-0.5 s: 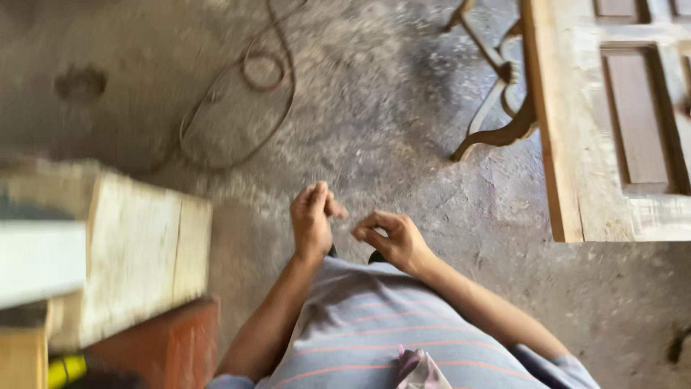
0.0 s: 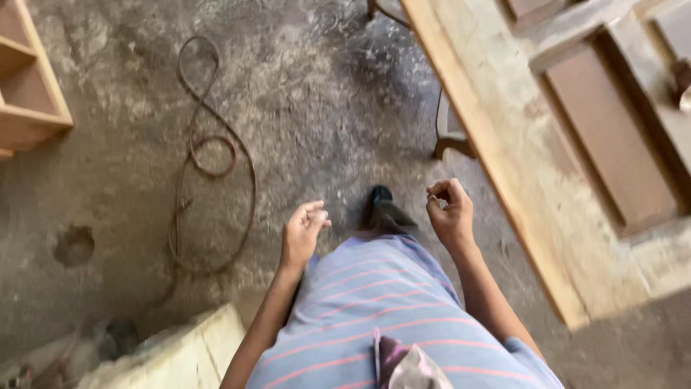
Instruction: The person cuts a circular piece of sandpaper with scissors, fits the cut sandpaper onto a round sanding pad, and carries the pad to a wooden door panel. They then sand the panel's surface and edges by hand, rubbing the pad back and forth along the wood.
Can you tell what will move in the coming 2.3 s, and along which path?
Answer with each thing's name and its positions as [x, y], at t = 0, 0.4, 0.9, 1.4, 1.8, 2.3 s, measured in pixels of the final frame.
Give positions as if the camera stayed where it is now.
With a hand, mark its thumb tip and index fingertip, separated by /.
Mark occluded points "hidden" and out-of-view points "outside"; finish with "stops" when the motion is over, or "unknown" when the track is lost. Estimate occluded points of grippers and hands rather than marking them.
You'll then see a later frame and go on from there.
small dark wooden sanding tool: hidden hidden outside outside [494, 51] [526, 130]
left hand: [321, 210]/[319, 195] [324, 98]/[322, 95] outside outside [468, 53]/[480, 52] [504, 118]/[536, 114]
right hand: [428, 189]/[434, 187] [435, 82]/[443, 90] [406, 90]/[416, 88] [428, 136]/[437, 137] [445, 140]/[472, 138] [487, 129]/[509, 127]

